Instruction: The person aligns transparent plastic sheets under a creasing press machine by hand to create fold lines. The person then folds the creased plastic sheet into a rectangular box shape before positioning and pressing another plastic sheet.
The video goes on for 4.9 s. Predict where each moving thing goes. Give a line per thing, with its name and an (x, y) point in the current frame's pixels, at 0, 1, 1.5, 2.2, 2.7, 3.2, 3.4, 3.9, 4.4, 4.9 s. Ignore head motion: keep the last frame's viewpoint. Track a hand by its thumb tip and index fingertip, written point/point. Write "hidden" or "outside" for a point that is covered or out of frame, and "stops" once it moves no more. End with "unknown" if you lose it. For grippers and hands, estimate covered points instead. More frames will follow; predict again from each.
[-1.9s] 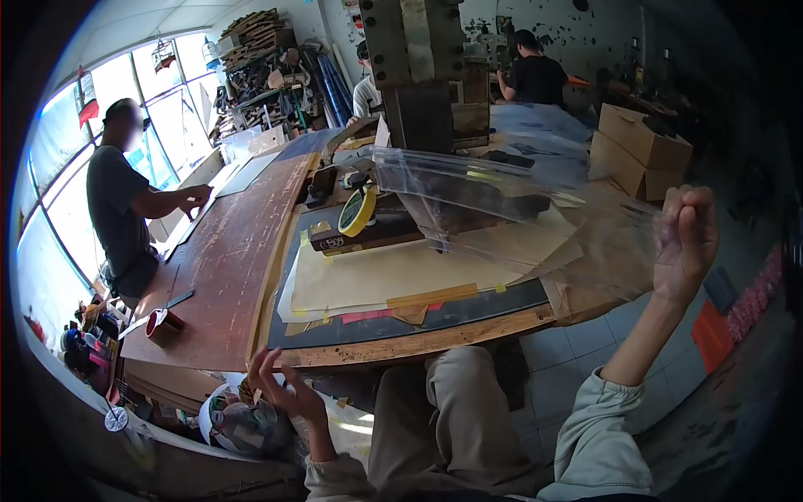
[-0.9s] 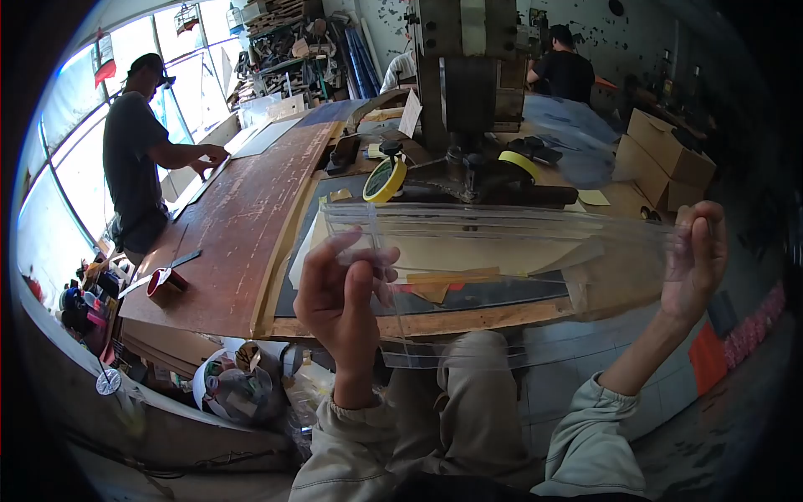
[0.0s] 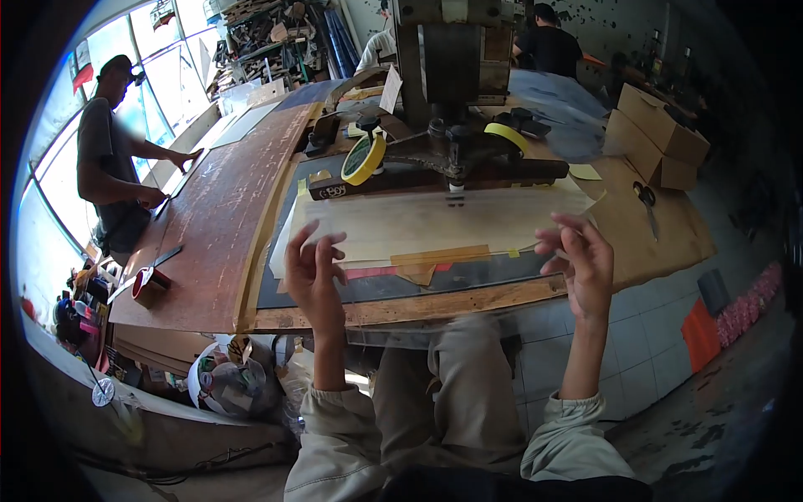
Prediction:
transparent plastic sheet: (445, 279) (440, 244) (446, 241) (444, 240) (442, 240) (437, 237) (434, 236) (435, 230) (441, 228) (442, 229)
left hand: (323, 237)/(313, 220) (387, 239)/(385, 209) (388, 236)/(385, 203) (392, 238)/(387, 210) (390, 241)/(386, 211) (387, 235)/(386, 207) (387, 235)/(383, 207) (385, 231)/(376, 203) stops
right hand: (562, 229)/(549, 215) (498, 220)/(494, 201) (497, 221)/(496, 199) (500, 217)/(500, 199) (500, 218)/(497, 198) (506, 210)/(501, 201) stops

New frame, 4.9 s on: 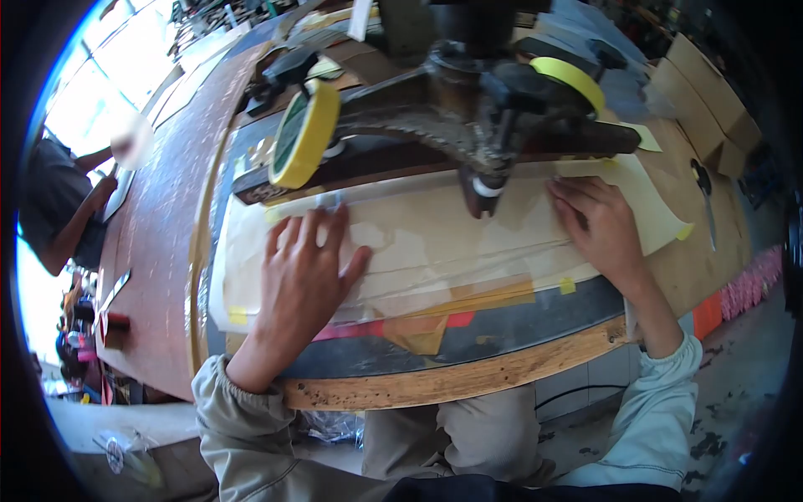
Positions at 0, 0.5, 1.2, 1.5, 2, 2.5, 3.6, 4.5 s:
transparent plastic sheet: (454, 241) (449, 246) (459, 242) (453, 244) (452, 244) (450, 247) (448, 241) (444, 265)
left hand: (358, 249)/(340, 206) (362, 248)/(339, 205) (360, 254)/(337, 210) (358, 255)/(341, 210) (361, 253)/(341, 209) (357, 253)/(341, 209) (363, 252)/(336, 207) (341, 338)/(324, 300)
right hand: (564, 203)/(556, 185) (565, 199)/(555, 183) (562, 204)/(557, 188) (564, 203)/(557, 189) (565, 202)/(556, 187) (564, 201)/(557, 188) (564, 200)/(556, 188) (564, 293)/(565, 264)

